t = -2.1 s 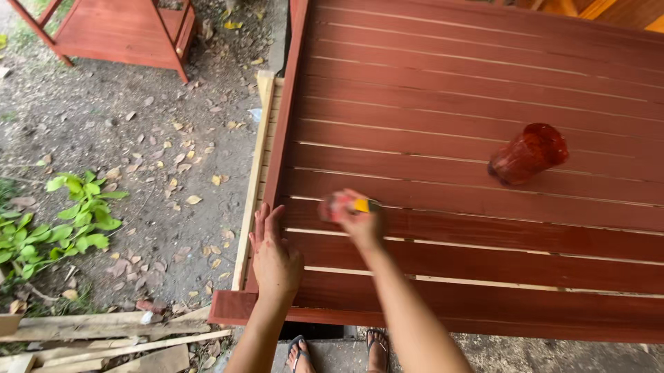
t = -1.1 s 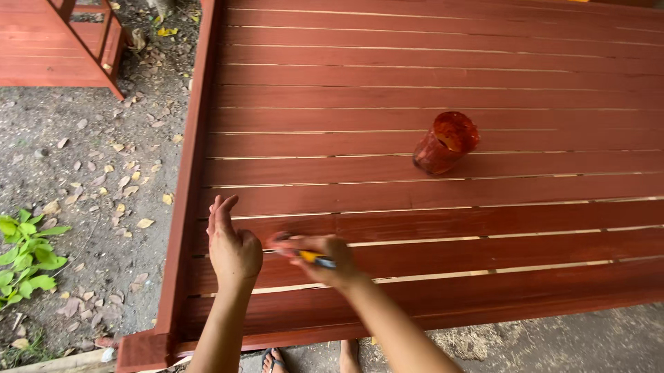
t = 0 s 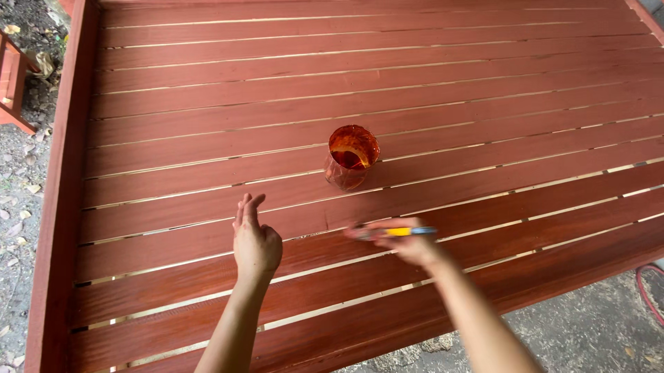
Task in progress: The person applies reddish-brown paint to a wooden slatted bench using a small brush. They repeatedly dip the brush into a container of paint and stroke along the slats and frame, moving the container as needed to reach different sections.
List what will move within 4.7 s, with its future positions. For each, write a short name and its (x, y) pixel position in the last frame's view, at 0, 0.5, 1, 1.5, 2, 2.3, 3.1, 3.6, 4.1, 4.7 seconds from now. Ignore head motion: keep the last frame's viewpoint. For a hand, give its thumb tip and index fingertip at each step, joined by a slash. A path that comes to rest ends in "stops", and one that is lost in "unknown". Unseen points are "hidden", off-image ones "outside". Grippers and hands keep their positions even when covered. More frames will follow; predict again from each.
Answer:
yellow-handled brush wrapped in cloth: (388, 232) (447, 150) (352, 135) (413, 136) (325, 241) (341, 237) (244, 265) (248, 250) (210, 243) (145, 268)
left hand: (260, 230)/(262, 197) (293, 215)/(296, 181) (266, 219)/(266, 183) (233, 228)/(230, 190) (185, 267)/(182, 225) (189, 267)/(187, 225) (83, 324)/(69, 275) (5, 357)/outside outside outside
right hand: (378, 244)/(371, 228) (428, 158)/(430, 143) (339, 148)/(354, 137) (401, 130)/(407, 131) (318, 238)/(323, 232) (332, 238)/(337, 226) (229, 262)/(239, 246) (236, 258)/(239, 240) (196, 248)/(204, 233) (130, 269)/(142, 255)

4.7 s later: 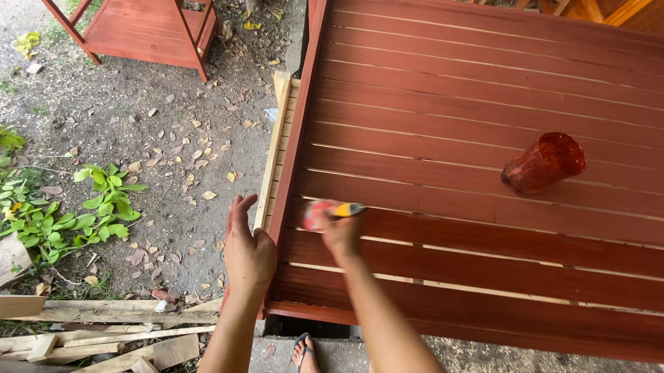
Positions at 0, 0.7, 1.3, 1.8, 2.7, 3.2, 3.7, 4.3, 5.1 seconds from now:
yellow-handled brush wrapped in cloth: (332, 212) (571, 261) (451, 215) (328, 209) (593, 272) (515, 254) (602, 273) (522, 275) (399, 221)
left hand: (254, 234)/(252, 196) (357, 231)/(365, 196) (344, 225)/(347, 189) (312, 231)/(309, 195) (421, 232)/(426, 198) (437, 228)/(442, 194) (405, 226)/(406, 191) (416, 213)/(419, 180) (384, 214)/(382, 181)
right hand: (324, 209)/(330, 202) (554, 252)/(562, 252) (436, 207)/(441, 207) (322, 209)/(326, 204) (579, 270)/(588, 258) (507, 261)/(501, 246) (581, 270)/(581, 257) (517, 279)/(512, 261) (397, 223)/(399, 215)

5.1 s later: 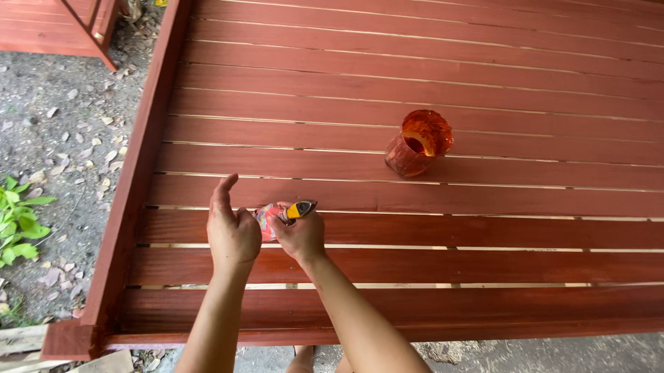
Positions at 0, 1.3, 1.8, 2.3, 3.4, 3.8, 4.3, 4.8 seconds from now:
yellow-handled brush wrapped in cloth: (282, 216) (414, 255) (636, 270) (512, 258) (566, 268) outside (623, 289) outside
red-stained plastic paint container: (419, 143) (417, 150) (461, 157) (502, 161) (565, 159) (585, 163) (601, 171) (581, 131)
left hand: (241, 215)/(234, 177) (425, 175)/(390, 143) (458, 182)/(425, 149) (490, 188)/(458, 153) (540, 189)/(517, 148) (554, 194)/(533, 154) (561, 206)/(542, 165) (544, 167)/(518, 126)
right hand: (277, 218)/(283, 208) (415, 255)/(417, 241) (623, 266)/(635, 261) (516, 249)/(519, 237) (560, 267)/(560, 254) (650, 260)/(657, 252) (629, 292)/(625, 283) outside

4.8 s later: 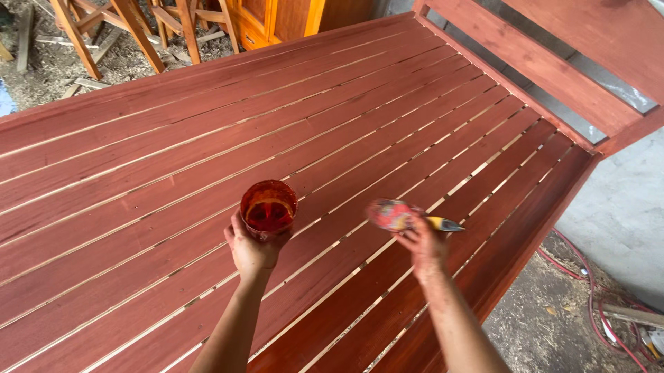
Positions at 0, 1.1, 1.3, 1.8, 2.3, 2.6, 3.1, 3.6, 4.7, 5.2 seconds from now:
yellow-handled brush wrapped in cloth: (413, 219) (238, 159) (233, 166) (251, 153) (257, 160) (286, 156) (166, 329) (214, 312) outside outside
red-stained plastic paint container: (268, 210) (238, 195) (227, 187) stops
left hand: (291, 232)/(245, 207) (250, 236)/(196, 204) (241, 232)/(198, 204) (237, 226)/(198, 206) (199, 280)/(158, 261) (124, 361)/(90, 339) outside outside outside unknown
right hand: (416, 215)/(415, 210) (224, 156)/(241, 152) (221, 173)/(247, 169) (242, 150)/(253, 148) (254, 153)/(256, 144) (299, 152)/(291, 151) (170, 318)/(170, 314) (212, 306)/(214, 298) outside outside

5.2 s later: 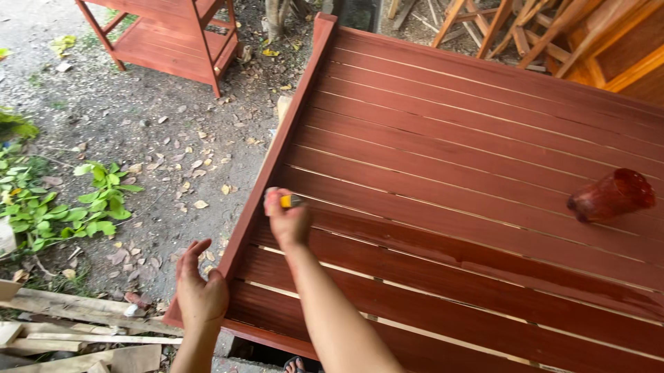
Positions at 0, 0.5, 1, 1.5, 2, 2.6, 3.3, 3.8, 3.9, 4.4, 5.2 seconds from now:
yellow-handled brush wrapped in cloth: (282, 201) (312, 205) (307, 194) (320, 211) (522, 281) (346, 220) (301, 194) (353, 222) (317, 213) (381, 230) outside
left hand: (211, 273)/(209, 242) (237, 254)/(236, 225) (237, 246)/(236, 217) (263, 242)/(264, 213) (311, 239)/(315, 209) (288, 243)/(287, 211) (257, 249)/(254, 219) (247, 242)/(244, 210) (241, 245)/(237, 213) (282, 233)/(282, 201) (483, 275)/(489, 245)
right hand: (277, 195)/(277, 195) (307, 202)/(311, 198) (308, 188)/(312, 187) (317, 208)/(322, 204) (520, 274)/(524, 268) (348, 217)/(349, 211) (299, 189)/(304, 190) (350, 220)/(354, 213) (313, 212)/(318, 205) (378, 228)/(382, 221) outside

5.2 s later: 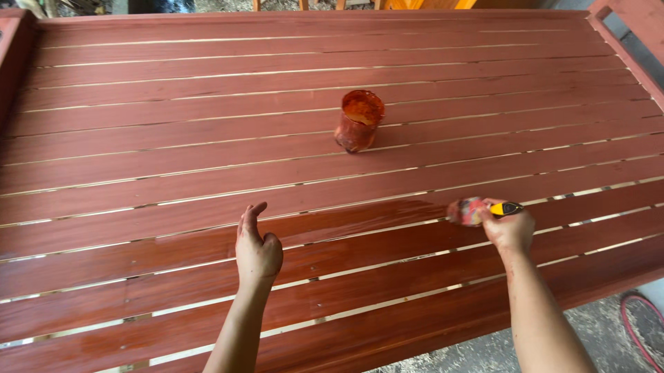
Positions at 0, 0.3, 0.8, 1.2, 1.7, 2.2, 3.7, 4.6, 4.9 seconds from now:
yellow-handled brush wrapped in cloth: (483, 210) (442, 219) (239, 250) (456, 213) (287, 238) (75, 265) (551, 202) (379, 96) (379, 119)
red-stained plastic paint container: (359, 121) (359, 121) (359, 121) (359, 121) (359, 121) (359, 121) (359, 121) (348, 122) (379, 128)
left hand: (265, 238)/(262, 205) (261, 235)/(258, 201) (189, 240)/(181, 206) (216, 239)/(208, 205) (169, 248)/(158, 210) (10, 338)/outside (369, 208)/(354, 182) (360, 144)/(324, 125) (390, 151)/(354, 126)
right hand: (478, 208)/(486, 201) (433, 216)/(437, 202) (236, 254)/(237, 239) (446, 214)/(447, 201) (279, 244)/(273, 231) (68, 272)/(62, 260) (540, 206)/(545, 190) (374, 92)/(376, 93) (371, 119)/(384, 119)

